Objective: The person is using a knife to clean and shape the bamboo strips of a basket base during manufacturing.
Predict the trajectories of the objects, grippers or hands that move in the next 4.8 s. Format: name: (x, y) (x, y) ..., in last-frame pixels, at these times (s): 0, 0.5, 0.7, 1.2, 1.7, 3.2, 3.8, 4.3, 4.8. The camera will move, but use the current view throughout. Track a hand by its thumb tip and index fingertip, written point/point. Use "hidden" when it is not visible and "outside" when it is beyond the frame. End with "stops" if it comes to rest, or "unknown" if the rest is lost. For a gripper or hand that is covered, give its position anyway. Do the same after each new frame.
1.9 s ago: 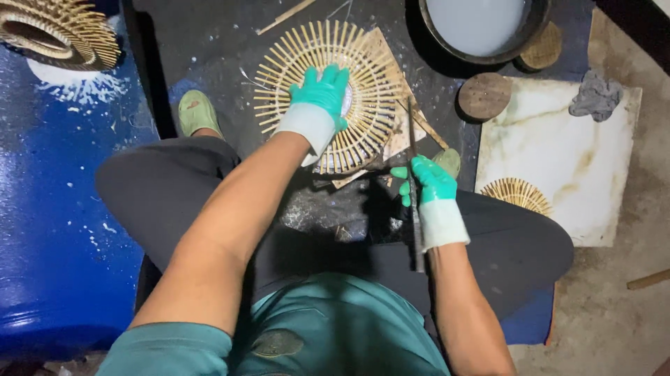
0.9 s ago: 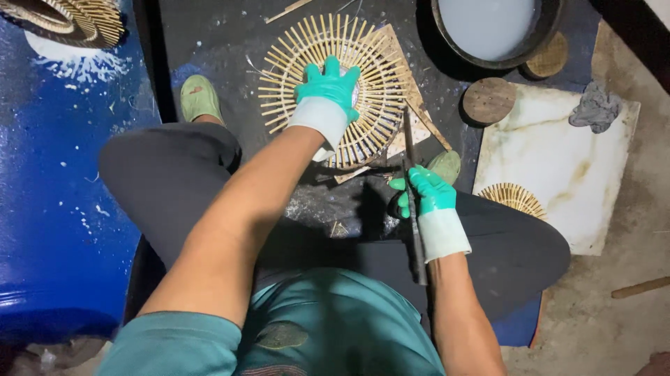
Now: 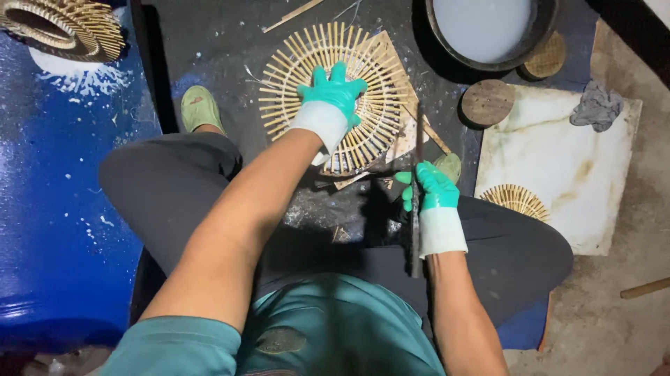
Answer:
left hand: (355, 125)/(364, 91) (350, 128)/(358, 78) (355, 123)/(361, 83) (349, 124)/(356, 73) (357, 122)/(363, 81) (351, 123)/(365, 86) (340, 127)/(362, 83) (351, 122)/(364, 81) (354, 118)/(366, 89)

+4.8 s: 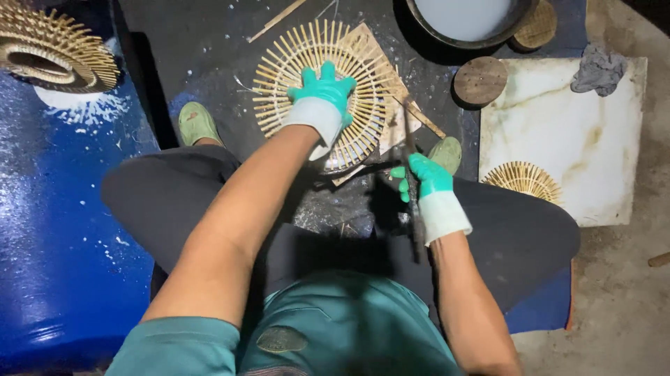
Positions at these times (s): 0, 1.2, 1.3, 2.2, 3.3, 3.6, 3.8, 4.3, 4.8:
left hand: (345, 115)/(354, 85) (340, 127)/(346, 71) (337, 127)/(347, 75) (342, 115)/(347, 76) (340, 123)/(342, 68) (341, 117)/(343, 73) (341, 124)/(345, 77) (341, 130)/(349, 77) (341, 133)/(348, 81)

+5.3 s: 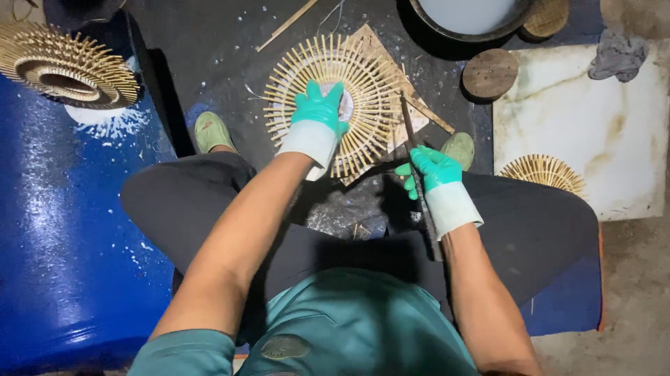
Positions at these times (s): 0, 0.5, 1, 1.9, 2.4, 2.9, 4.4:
round woven bamboo basket base: (332, 104) (327, 105) (321, 103) (323, 103) (316, 104) (324, 106) (366, 87)
long dark knife: (420, 178) (416, 178) (414, 179) (415, 177) (411, 179) (416, 176) (412, 43)
left hand: (343, 130)/(341, 86) (336, 126)/(338, 86) (335, 127)/(321, 85) (337, 128)/(342, 94) (338, 128)/(349, 104) (328, 129)/(339, 108) (297, 127)/(291, 120)
right hand: (418, 151)/(412, 148) (416, 152)/(412, 147) (412, 154)/(406, 152) (414, 153)/(408, 150) (409, 152)/(404, 150) (414, 151)/(407, 150) (341, 64)/(347, 41)

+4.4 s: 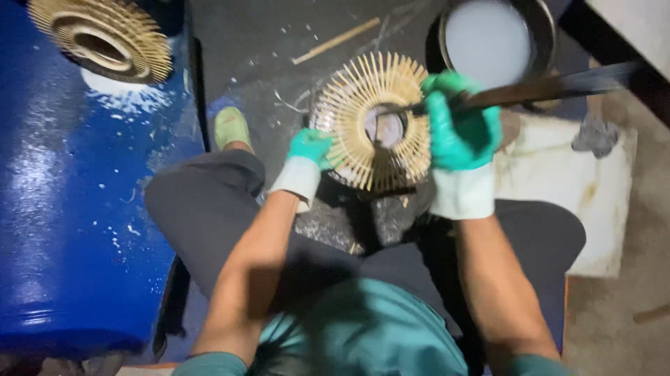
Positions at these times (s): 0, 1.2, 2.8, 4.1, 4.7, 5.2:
round woven bamboo basket base: (381, 122) (381, 71) (635, 211) stops
long dark knife: (502, 96) (537, 128) stops
round woven bamboo basket base: (102, 42) (102, 42) (102, 42) (230, 144) (201, 202) (258, 226)
round woven bamboo basket base: (120, 23) (120, 23) (120, 23) (206, 141) (204, 222) (276, 232)
left hand: (331, 146)/(325, 139) (337, 139)/(333, 123) unknown
right hand: (431, 100)/(444, 83) (486, 120)/(466, 121) (594, 247)/(591, 237) (625, 102)/(603, 97) (650, 99)/(624, 96) unknown

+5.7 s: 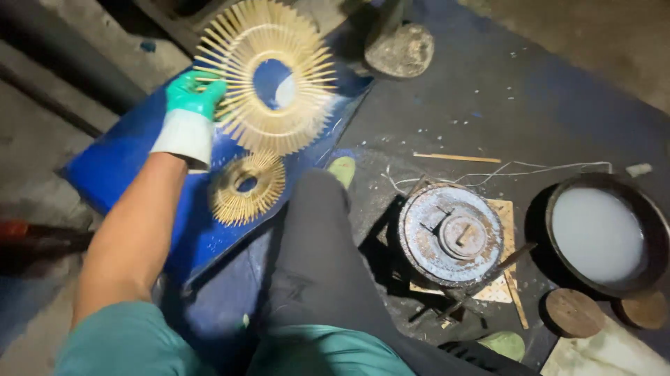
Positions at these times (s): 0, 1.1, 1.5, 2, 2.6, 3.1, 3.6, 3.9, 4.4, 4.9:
round woven bamboo basket base: (270, 79) (432, 197) (432, 204) (435, 209) (439, 208) (437, 207) (432, 210) (432, 215) (435, 213) (428, 216)
left hand: (224, 85)/(219, 79) (385, 196)/(388, 156) (387, 191)/(381, 170) (426, 227)/(444, 204) (426, 226)/(434, 211) (424, 230)/(441, 204) (421, 223)/(431, 207) (423, 229)/(437, 210) (425, 238)/(446, 211) (425, 230)/(433, 213)
right hand: outside/(657, 259) (474, 233)/(471, 235) (479, 234)/(477, 235) (464, 235)/(472, 232) (468, 232)/(486, 235) (461, 231)/(466, 230) (465, 235)/(471, 234) (486, 238)/(506, 241) (466, 223)/(490, 230) (482, 228)/(496, 228)

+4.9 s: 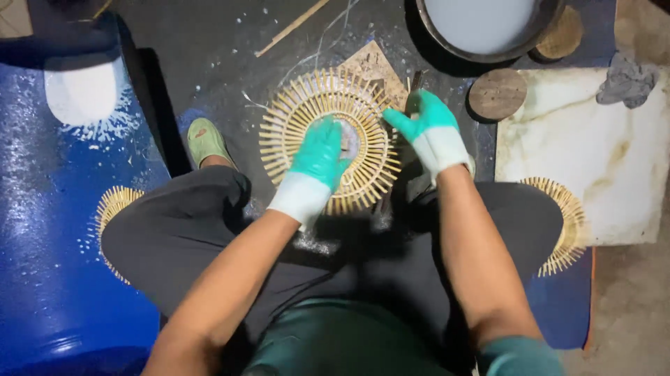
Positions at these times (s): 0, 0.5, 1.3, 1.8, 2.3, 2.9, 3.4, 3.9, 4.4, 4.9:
round woven bamboo basket base: (331, 140) (328, 135) (338, 129) (334, 125) (342, 135) (343, 135) (346, 139) (353, 120) (341, 117) (334, 122)
left hand: (345, 153)/(345, 128) (336, 158)/(346, 127) (336, 132)/(329, 102) (332, 129)/(326, 97) (318, 128)/(321, 112) (338, 136)/(335, 94) (344, 149)/(330, 112) (303, 106)/(308, 94) (328, 125)/(327, 95) (329, 132)/(323, 125)
right hand: (386, 115)/(411, 100) (370, 133)/(402, 120) (351, 107)/(370, 120) (346, 109)/(364, 115) (376, 95)/(383, 98) (363, 115)/(383, 136) (360, 110)/(376, 123) (472, 48)/(464, 73) (440, 70)/(447, 90) (409, 132)/(391, 131)

